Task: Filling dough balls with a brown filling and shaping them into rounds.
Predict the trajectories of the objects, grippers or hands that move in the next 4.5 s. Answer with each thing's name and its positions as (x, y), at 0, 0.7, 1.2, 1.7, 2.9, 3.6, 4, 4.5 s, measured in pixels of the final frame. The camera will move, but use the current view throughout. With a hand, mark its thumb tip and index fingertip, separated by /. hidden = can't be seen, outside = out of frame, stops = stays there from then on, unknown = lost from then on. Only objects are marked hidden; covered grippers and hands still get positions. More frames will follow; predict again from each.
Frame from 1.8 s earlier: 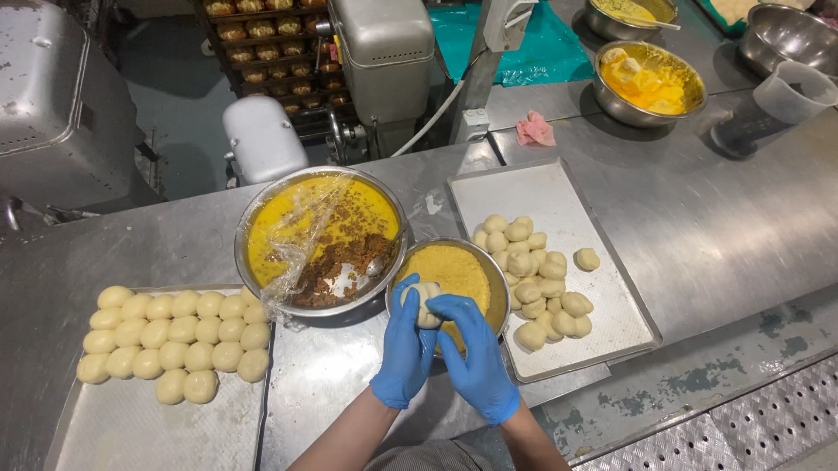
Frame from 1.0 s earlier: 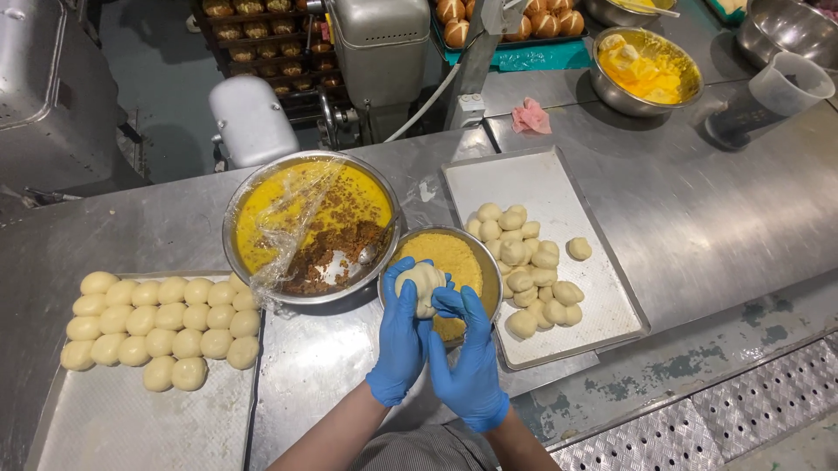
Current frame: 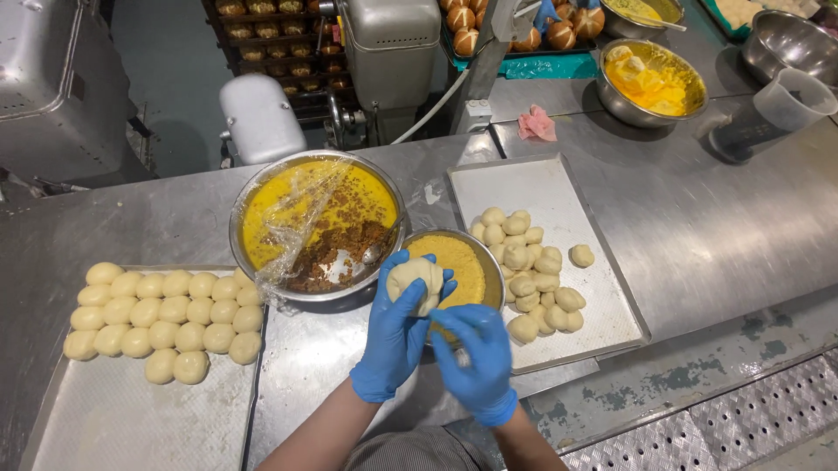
filled dough ball: (415, 284) (423, 298) (419, 293) (422, 303) (438, 277) stops
metal baking tray with rows of dough balls: (149, 386) (149, 386) (149, 386) (149, 386) (149, 386) (160, 433) (146, 416) (129, 400)
left hand: (413, 283)/(410, 253) (413, 289)/(420, 261) (403, 281)/(414, 258) (402, 281)/(438, 269) (270, 345)/(268, 338) (78, 422)/(58, 429) (63, 428)/(62, 438) (83, 333)/(94, 337)
right hand: (435, 336)/(438, 313) (438, 331)/(440, 307) (433, 345)/(432, 315) (439, 331)/(447, 309) (431, 337)/(428, 300) (387, 349)/(386, 310) (342, 342)/(342, 319) (301, 355)/(296, 314)

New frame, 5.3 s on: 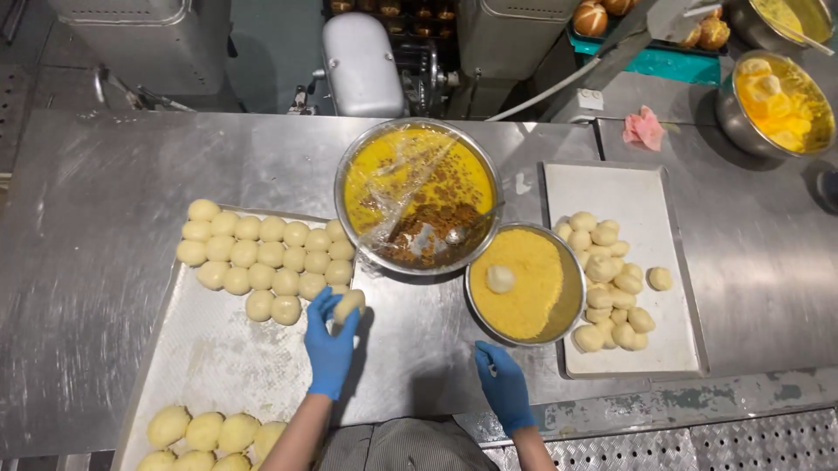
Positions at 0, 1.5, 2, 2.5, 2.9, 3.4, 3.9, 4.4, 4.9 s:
plain dough ball: (348, 306) (581, 382) (623, 377) (579, 381) (583, 389) (565, 378) (549, 371) (535, 361) (531, 364)
right hand: (479, 356)/(480, 342) (575, 390)/(575, 379) (608, 373)/(604, 368) (612, 398)/(610, 377) (573, 380)/(578, 356) (566, 375)/(568, 351) (570, 369)/(557, 352) (551, 356)/(539, 351) (543, 354)/(535, 359)

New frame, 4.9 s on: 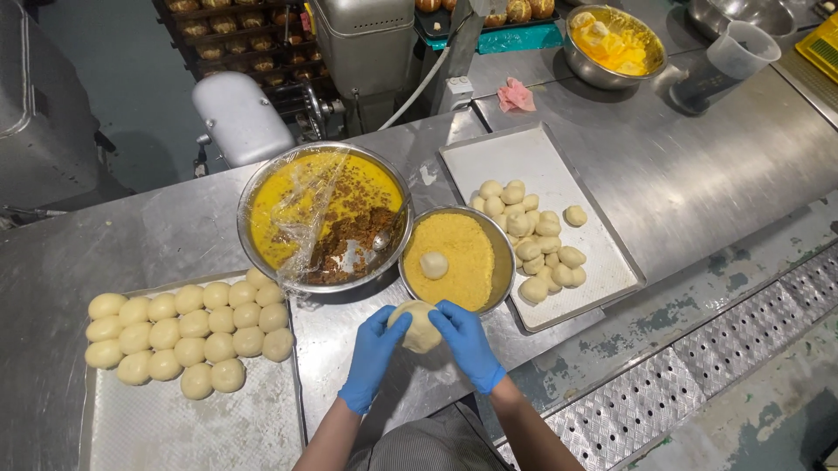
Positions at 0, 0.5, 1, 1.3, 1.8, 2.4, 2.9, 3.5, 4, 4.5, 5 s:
plain dough ball: (416, 327) (413, 335) (418, 332) (419, 340) (423, 338) (430, 345) (430, 348) (423, 331) (426, 334) (409, 337) (408, 333)
left hand: (404, 317)/(410, 313) (409, 321)/(410, 314) (416, 327)/(414, 322) (421, 338)/(413, 318) (425, 344)/(422, 325) (426, 337)/(426, 329) (431, 354)/(431, 331) (416, 317)/(424, 321) (403, 324)/(406, 323) (391, 317)/(399, 313) (393, 317)/(391, 311)
right hand: (433, 315)/(431, 324) (427, 322)/(432, 332) (435, 315)/(439, 327) (437, 321)/(445, 330) (445, 316)/(440, 320) (449, 324)/(442, 331) (444, 324)/(448, 333) (444, 327)/(429, 324) (453, 306)/(441, 306) (432, 318)/(422, 311) (435, 317)/(421, 312)

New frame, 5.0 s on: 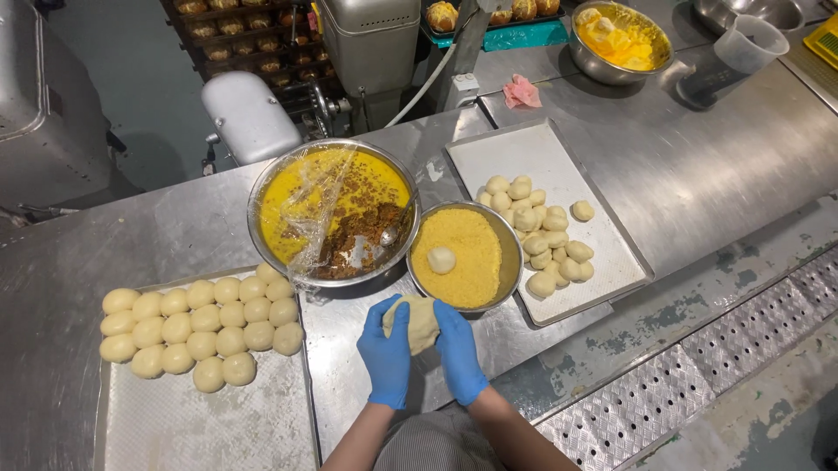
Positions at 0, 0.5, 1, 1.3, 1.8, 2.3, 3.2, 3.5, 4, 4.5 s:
plain dough ball: (416, 323) (416, 338) (434, 345) (425, 325) (436, 318) (423, 345) (404, 320) (403, 303) (354, 312) (288, 323)
left hand: (402, 307)/(399, 301) (403, 312)/(397, 302) (423, 327)/(429, 314) (433, 320)/(430, 306) (431, 308)/(429, 300) (415, 342)/(430, 328) (380, 308)/(391, 293) (399, 299)/(401, 280) (343, 318)/(356, 298) (284, 337)/(286, 318)
right hand: (443, 308)/(429, 304) (426, 315)/(424, 316) (433, 311)/(433, 294) (441, 307)/(438, 314) (452, 302)/(444, 296) (417, 334)/(417, 291) (411, 299)/(416, 296) (405, 269)/(402, 255) (377, 294)/(369, 258) (412, 205)/(413, 190)

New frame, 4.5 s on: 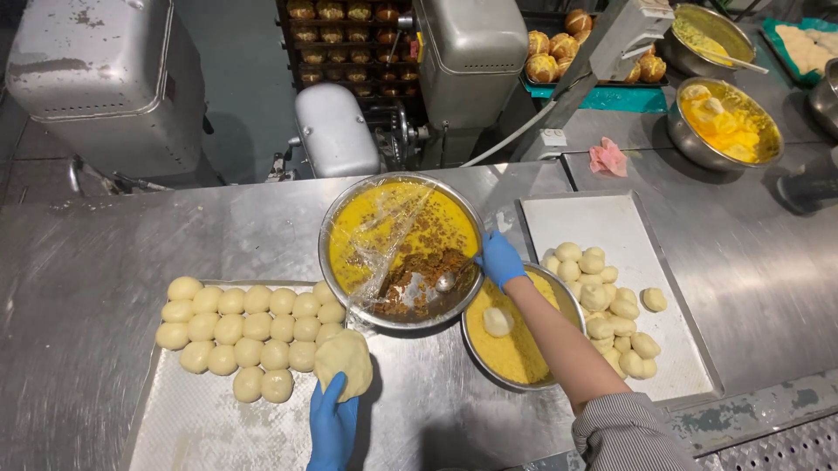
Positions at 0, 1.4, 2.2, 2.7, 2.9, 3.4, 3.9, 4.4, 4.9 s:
plain dough ball: (343, 364) (334, 355) (344, 348) (334, 357) (325, 364) (332, 353) (334, 355) (330, 361) (324, 361)
metal spoon: (452, 277) (420, 284) (439, 267) (425, 271) (440, 256) (432, 245) (416, 276) (443, 257) (454, 258)
left hand: (338, 380)/(340, 356) (328, 363)/(330, 345) (333, 358)/(339, 340) (321, 368)/(326, 349) (313, 373)/(318, 355) (321, 361)/(325, 342) (322, 366)/(326, 346) (319, 374)/(323, 350) (312, 372)/(315, 349)
right hand: (480, 257)/(484, 242) (442, 291)/(441, 290) (455, 280)/(454, 278) (440, 279)/(442, 280) (452, 274)/(451, 271) (452, 256)/(452, 257) (428, 288)/(430, 288) (457, 271)/(457, 270) (465, 269)/(466, 269)

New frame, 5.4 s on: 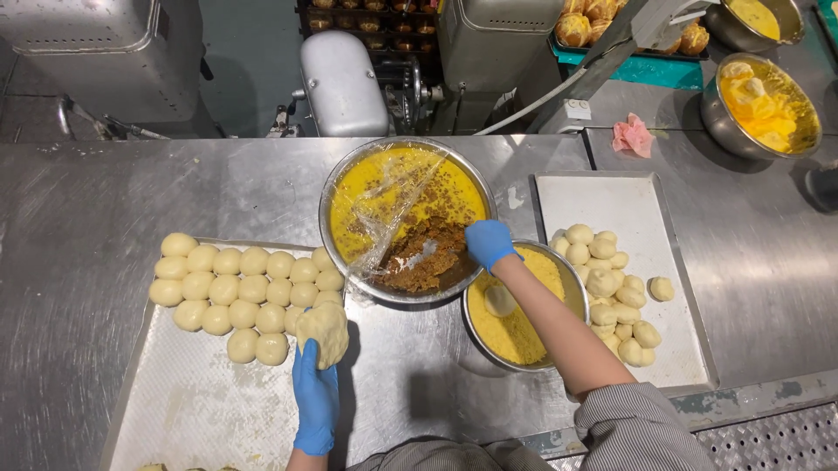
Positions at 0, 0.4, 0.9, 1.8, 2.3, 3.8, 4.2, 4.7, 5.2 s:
plain dough ball: (322, 338) (324, 341) (339, 338) (338, 334) (336, 333) (328, 334) (330, 331) (388, 278) (386, 273)
metal spoon: (460, 230) (461, 228) (470, 235) (467, 231) (450, 250) (406, 269) (415, 277) (418, 265) (408, 267)
right hand: (477, 242)/(478, 243) (476, 230)/(479, 230) (487, 240)/(488, 238) (482, 248)/(481, 239) (466, 257)/(467, 259) (419, 293)/(421, 292) (426, 285)/(422, 282) (437, 291)/(432, 269) (437, 301)/(431, 281)

